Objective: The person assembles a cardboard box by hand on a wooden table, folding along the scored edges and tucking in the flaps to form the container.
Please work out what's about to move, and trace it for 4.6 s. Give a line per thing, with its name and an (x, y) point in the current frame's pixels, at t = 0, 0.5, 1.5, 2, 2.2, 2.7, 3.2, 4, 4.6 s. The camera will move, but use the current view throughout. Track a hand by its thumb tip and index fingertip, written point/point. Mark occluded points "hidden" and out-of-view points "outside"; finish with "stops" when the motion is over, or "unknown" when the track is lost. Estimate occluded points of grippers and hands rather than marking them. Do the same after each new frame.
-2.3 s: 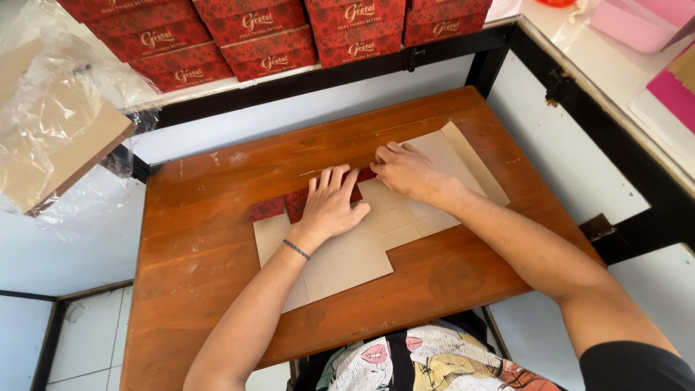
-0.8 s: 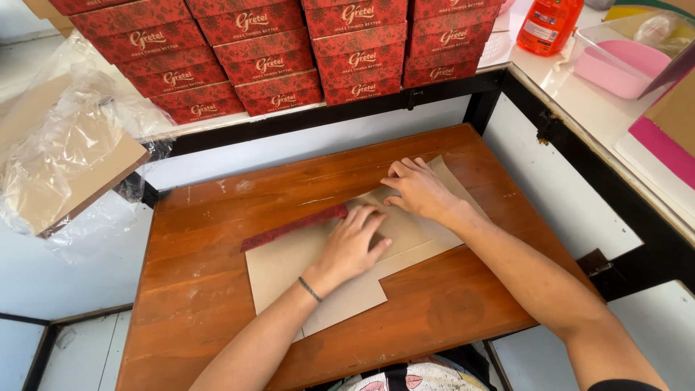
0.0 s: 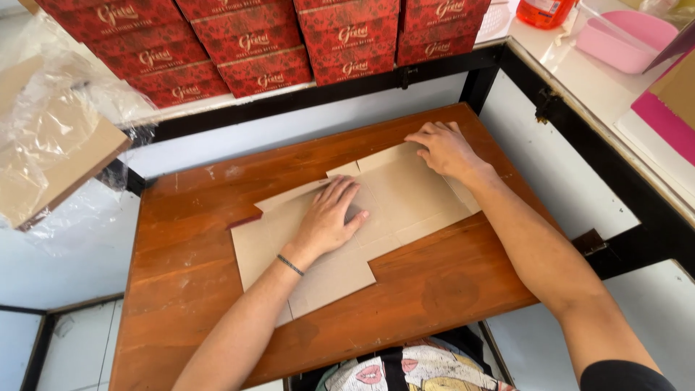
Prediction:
red and brown cardboard box blank: (353, 223) (326, 221) stops
left hand: (364, 214)/(358, 186) (341, 194)/(332, 161) (350, 192)/(358, 177) (367, 198)/(360, 175) (368, 197)/(359, 176) (368, 197)/(360, 175) (368, 197)/(359, 174) (371, 191)/(361, 171) (372, 188)/(358, 171)
right hand: (418, 152)/(407, 140) (402, 163)/(399, 158) (382, 182)/(382, 174) (381, 184)/(370, 171) (383, 181)/(376, 172) (383, 180)/(382, 175) (393, 176)/(384, 169) (394, 169)/(388, 165) (393, 175)/(388, 169)

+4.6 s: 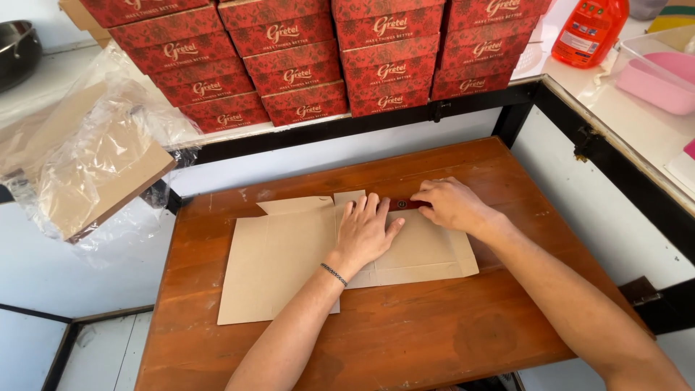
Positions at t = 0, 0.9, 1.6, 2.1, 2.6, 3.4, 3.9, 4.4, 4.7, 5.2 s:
red and brown cardboard box blank: (347, 248) (349, 251) (348, 246) (345, 240) (351, 236) (325, 247) stops
left hand: (401, 220)/(387, 202) (429, 226)/(423, 198) (421, 242)/(414, 212) (319, 262)/(316, 240) (327, 263)/(322, 239) (387, 282)/(386, 256) (431, 276)/(429, 257) (432, 275)/(428, 258) (430, 272)/(430, 256) (432, 272)/(433, 260)
right hand: (422, 208)/(416, 201) (452, 205)/(449, 200) (445, 211)/(441, 196) (403, 223)/(397, 206) (402, 216)/(399, 201) (445, 288)/(416, 244) (435, 270)/(437, 255) (449, 257)/(447, 253) (448, 244)/(448, 243) (448, 246)/(447, 238)

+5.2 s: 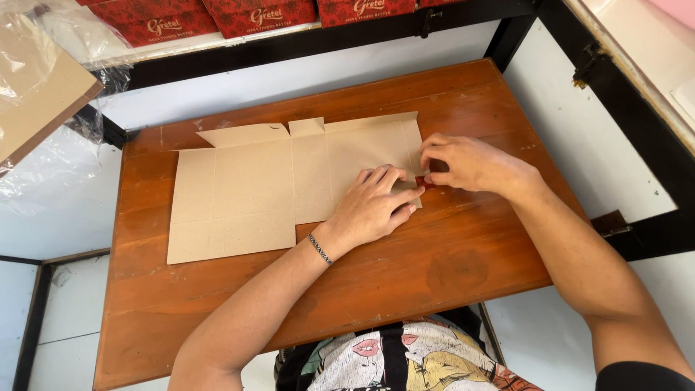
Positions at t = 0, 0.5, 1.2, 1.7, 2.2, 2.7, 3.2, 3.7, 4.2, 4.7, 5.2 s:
left hand: (412, 208)/(414, 196) (412, 209)/(416, 194) (401, 209)/(394, 175) (378, 204)/(378, 180) (379, 197)/(374, 181) (354, 197)/(359, 166) (362, 192)/(360, 157) (363, 194)/(359, 158) (358, 207)/(380, 172) (393, 225)/(383, 200) (386, 227)/(381, 199)
right hand: (431, 180)/(430, 172) (427, 189)/(419, 159) (412, 216)/(408, 186) (413, 193)/(408, 184) (392, 196)/(386, 194) (386, 203)/(373, 198) (388, 201)/(370, 201) (407, 199)/(402, 197) (425, 197)/(426, 205) (405, 216)/(405, 210) (396, 217)/(401, 208)

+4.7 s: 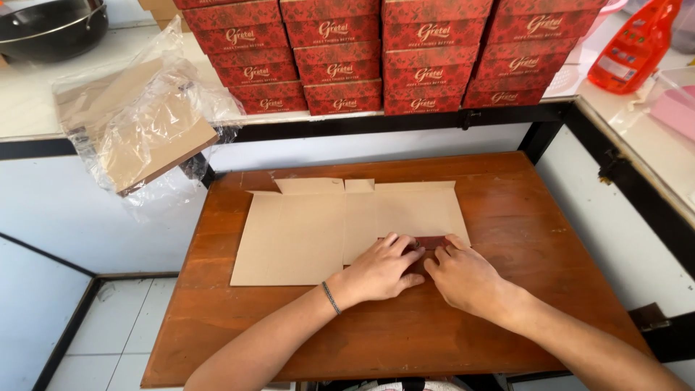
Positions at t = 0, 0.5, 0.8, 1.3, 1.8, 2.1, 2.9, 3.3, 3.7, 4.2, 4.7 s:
red and brown cardboard box blank: (350, 226) (350, 226) (349, 226) (382, 221) stops
left hand: (426, 278)/(419, 256) (419, 280)/(416, 255) (419, 285)/(415, 256) (402, 270)/(399, 240) (399, 260)/(398, 239) (401, 255)/(400, 237) (395, 239)/(399, 222) (394, 240)/(399, 226) (374, 242)/(385, 247) (374, 251)/(386, 251) (377, 255)/(383, 256)
right hand: (437, 276)/(437, 270) (428, 275)/(433, 267) (428, 272)/(434, 262) (449, 244)/(461, 239) (431, 251)/(431, 239) (419, 263)/(421, 239) (418, 235)/(416, 225) (413, 245)/(413, 248) (413, 246)/(412, 247) (412, 252)/(405, 249) (423, 253)/(424, 257)

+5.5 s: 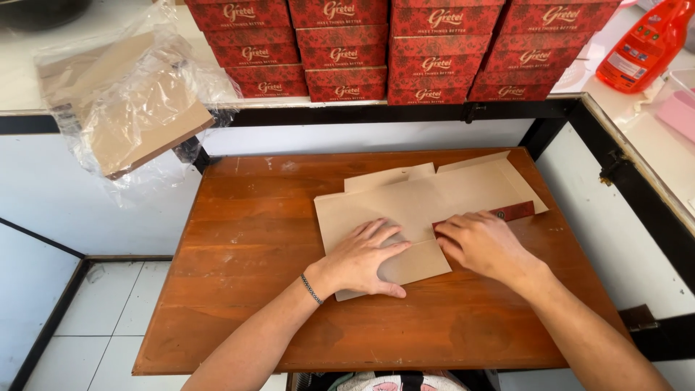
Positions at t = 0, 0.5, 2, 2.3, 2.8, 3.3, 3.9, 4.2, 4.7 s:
red and brown cardboard box blank: (424, 212) (425, 212) (426, 204) (426, 206) (426, 207) (429, 205) (438, 203) (440, 208) (441, 208)
left hand: (407, 298)/(408, 245) (393, 242)/(399, 230) (389, 280)/(379, 248) (389, 284)/(379, 250) (385, 291)/(379, 250) (392, 295)/(379, 250) (369, 270)/(364, 241) (389, 312)/(384, 257) (373, 258)/(372, 260)
right hand: (438, 241)/(439, 235) (430, 247)/(426, 234) (399, 257)/(391, 248) (413, 256)/(406, 248) (411, 255)/(408, 248) (410, 265)/(405, 248) (424, 247)/(425, 236) (398, 241)/(396, 208) (415, 272)/(426, 273)

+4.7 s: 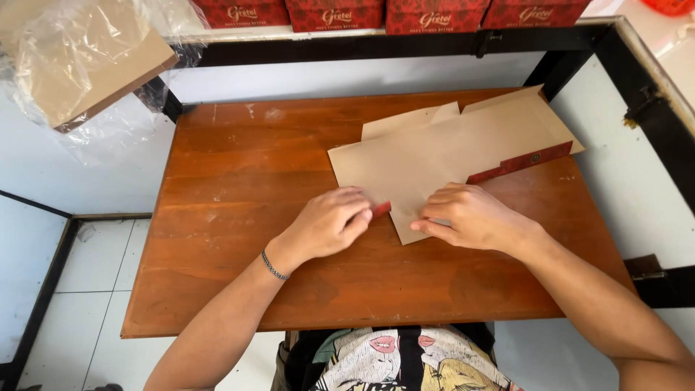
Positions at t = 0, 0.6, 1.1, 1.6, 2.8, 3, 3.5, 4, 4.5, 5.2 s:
left hand: (371, 213)/(369, 215) (361, 190)/(357, 159) (357, 213)/(358, 172) (357, 213)/(353, 173) (342, 177)/(350, 154) (333, 191)/(356, 169) (351, 192)/(349, 194) (364, 203)/(374, 181) (379, 214)/(379, 206) (382, 207)/(395, 193)
right hand: (416, 227)/(427, 227) (380, 229)/(379, 212) (382, 230)/(381, 215) (384, 229)/(378, 217) (384, 217)/(376, 177) (390, 211)/(381, 175) (407, 222)/(421, 225) (406, 209)/(396, 206) (405, 203)/(399, 197) (401, 245)/(402, 236)

